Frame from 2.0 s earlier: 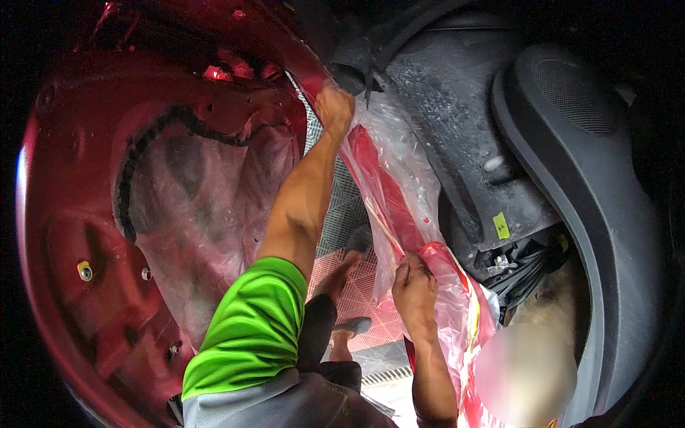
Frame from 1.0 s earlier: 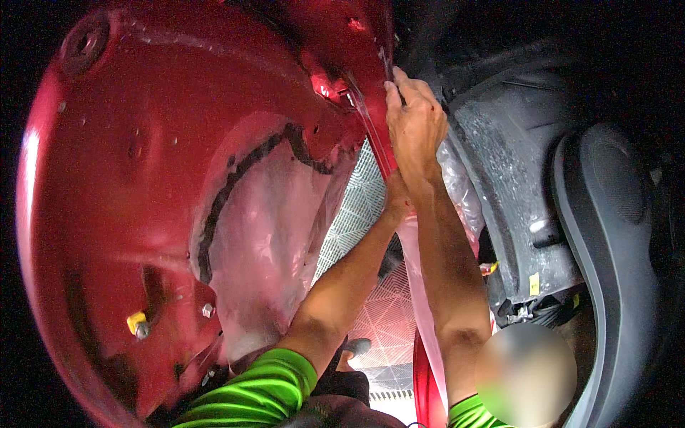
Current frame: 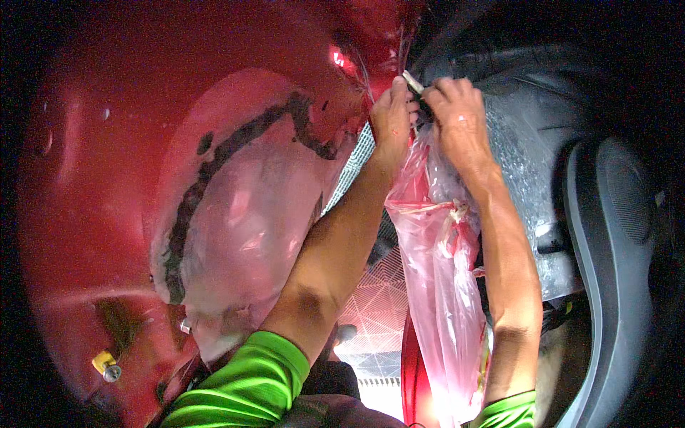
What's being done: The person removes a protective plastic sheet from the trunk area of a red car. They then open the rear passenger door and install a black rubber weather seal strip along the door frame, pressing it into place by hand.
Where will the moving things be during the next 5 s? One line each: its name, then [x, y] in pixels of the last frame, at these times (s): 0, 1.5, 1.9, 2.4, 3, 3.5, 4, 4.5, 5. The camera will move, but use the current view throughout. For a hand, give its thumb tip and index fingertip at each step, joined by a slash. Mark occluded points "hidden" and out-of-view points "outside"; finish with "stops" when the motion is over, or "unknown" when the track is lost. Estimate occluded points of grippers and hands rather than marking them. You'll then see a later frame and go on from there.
clear pinkish plastic masking sheet: [437, 251] [435, 261] [425, 249] [443, 260] [440, 256] [446, 237] [446, 246] [446, 257] [463, 284]
left hand: [398, 83]/[409, 90] [417, 134]/[411, 136] [428, 153]/[422, 147] [435, 186]/[437, 182] [419, 175]/[422, 169] [413, 141]/[414, 146] [410, 111]/[411, 113] [415, 132]/[414, 126] [443, 222]/[441, 214]
right hand: [437, 114]/[426, 97] [425, 241]/[433, 240] [423, 145]/[432, 137] [422, 144]/[424, 150] [420, 145]/[426, 147] [416, 153]/[423, 145] [411, 153]/[424, 145] [425, 169]/[437, 164] [443, 250]/[450, 253]

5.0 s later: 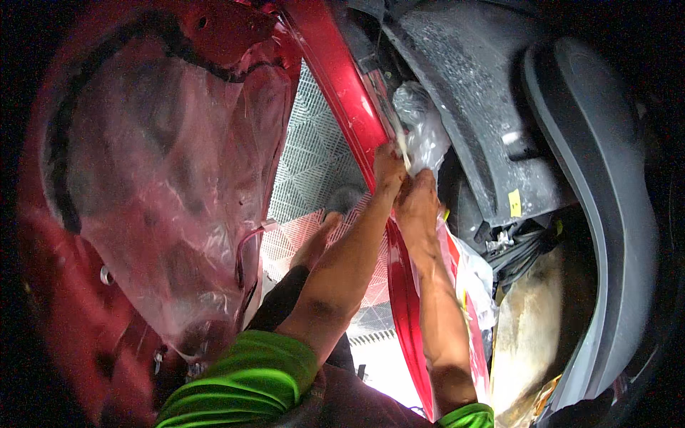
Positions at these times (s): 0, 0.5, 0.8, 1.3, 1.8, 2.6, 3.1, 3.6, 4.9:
clear pinkish plastic masking sheet: [439, 214] [436, 252] [427, 279] [439, 334] outside [435, 367] [437, 320] [441, 396] [365, 221]
left hand: [406, 153]/[403, 146] [417, 267]/[411, 269] [374, 293]/[381, 282] [443, 299]/[458, 276] outside outside outside [495, 425]/[494, 418] [234, 86]/[236, 114]
right hand: [408, 179]/[417, 181] [438, 265]/[456, 243] [388, 276]/[397, 274] [366, 345]/[381, 324] outside [376, 388]/[398, 375] [329, 352]/[360, 335] [305, 347]/[319, 323] [427, 249]/[414, 236]

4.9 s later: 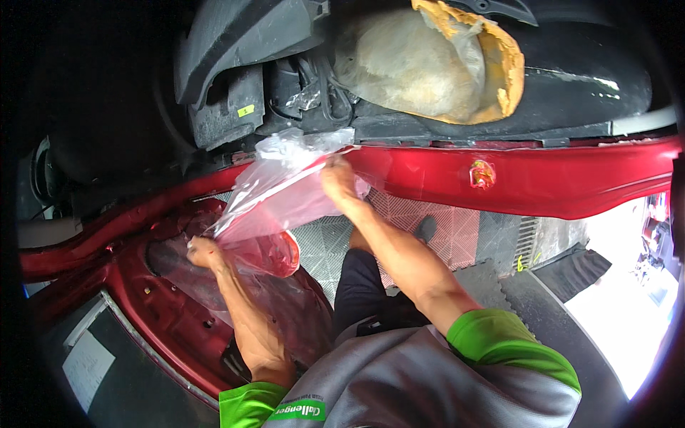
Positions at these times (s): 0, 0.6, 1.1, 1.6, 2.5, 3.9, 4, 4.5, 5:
clear pinkish plastic masking sheet: [284, 198] [296, 189] [268, 202] [282, 240] [430, 235] [486, 240] [481, 232] [505, 248] [454, 296]
red rear car door: [171, 326] [171, 326] [171, 326] [171, 326] [171, 326] [171, 326] [171, 326] [171, 326] [326, 290]
left hand: [191, 236]/[202, 240] [270, 185]/[277, 186] [242, 226]/[245, 221] [274, 243]/[267, 244] [373, 203]/[358, 184] [347, 187]/[336, 193] [407, 205]/[395, 203] [505, 260]/[494, 246] [455, 302]/[446, 299]
right hand: [330, 155]/[326, 161] [253, 222]/[254, 213] [292, 164]/[314, 174] [293, 233]/[292, 236] [440, 227]/[437, 217] [502, 223]/[504, 217] [503, 217]/[502, 213] [521, 259]/[502, 260] [530, 417]/[542, 393]

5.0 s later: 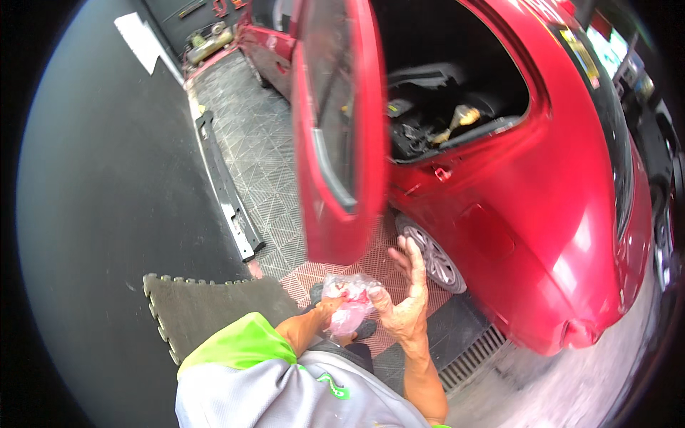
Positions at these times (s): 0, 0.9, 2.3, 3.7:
clear pinkish plastic masking sheet: [349, 303] [232, 216] [196, 108] [187, 66]
red rear car door: [340, 160] [376, 93] [301, 17] [301, 17]
left hand: [346, 304]/[341, 302] [236, 222]/[231, 217] [197, 104]/[198, 108] [187, 67]/[182, 68]
right hand: [368, 294]/[410, 241] [344, 168]/[389, 137] [199, 103]/[198, 109] [187, 60]/[194, 66]

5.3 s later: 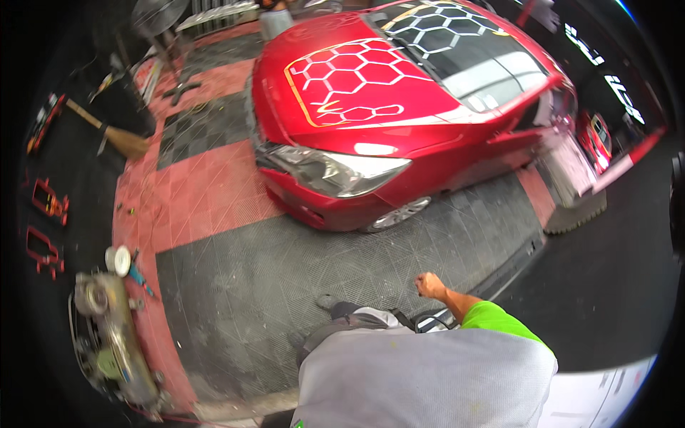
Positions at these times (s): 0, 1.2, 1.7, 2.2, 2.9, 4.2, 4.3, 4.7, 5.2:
red front car door: [519, 134] [519, 134] [519, 134] [519, 134] [519, 134] [520, 137] [520, 137] [528, 146] [575, 149]
left hand: [303, 387]/[289, 390] [427, 239]/[418, 232] [500, 184]/[494, 181] [537, 140]/[532, 130] [533, 138]/[530, 135] [530, 138]/[528, 137] [531, 138]/[529, 137] [541, 142]/[537, 143] [572, 151]/[577, 143]
right hand: [414, 284]/[416, 282] [443, 356]/[440, 357] [484, 306]/[482, 306] [530, 280]/[527, 283] [546, 173]/[542, 174] [526, 164]/[522, 158] [525, 164]/[521, 157] [532, 172]/[526, 169] [555, 194]/[545, 198]

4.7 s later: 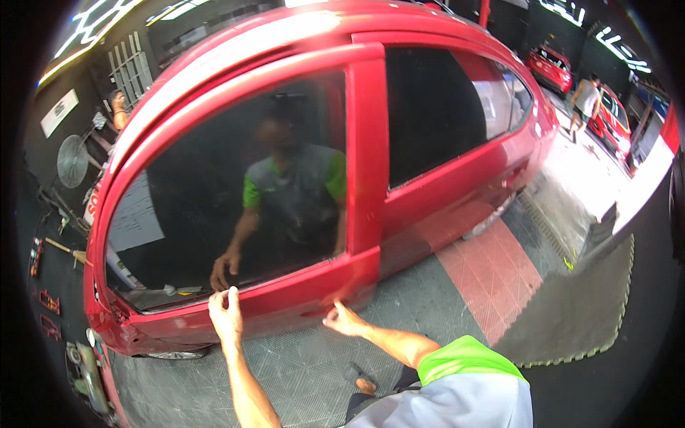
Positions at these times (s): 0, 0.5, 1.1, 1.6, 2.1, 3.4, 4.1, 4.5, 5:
red front car door: [257, 284] [294, 322] outside outside outside [226, 425] [216, 408] stops
left hand: [235, 291]/[229, 293] [399, 292]/[365, 291] outside unknown
right hand: [323, 322]/[332, 304] [395, 370]/[378, 368] [479, 308]/[475, 298] [424, 311]/[422, 301] [387, 323]/[388, 312] [321, 287]/[325, 286] [322, 295]/[327, 290] [356, 305]/[364, 302] [314, 302]/[321, 305]

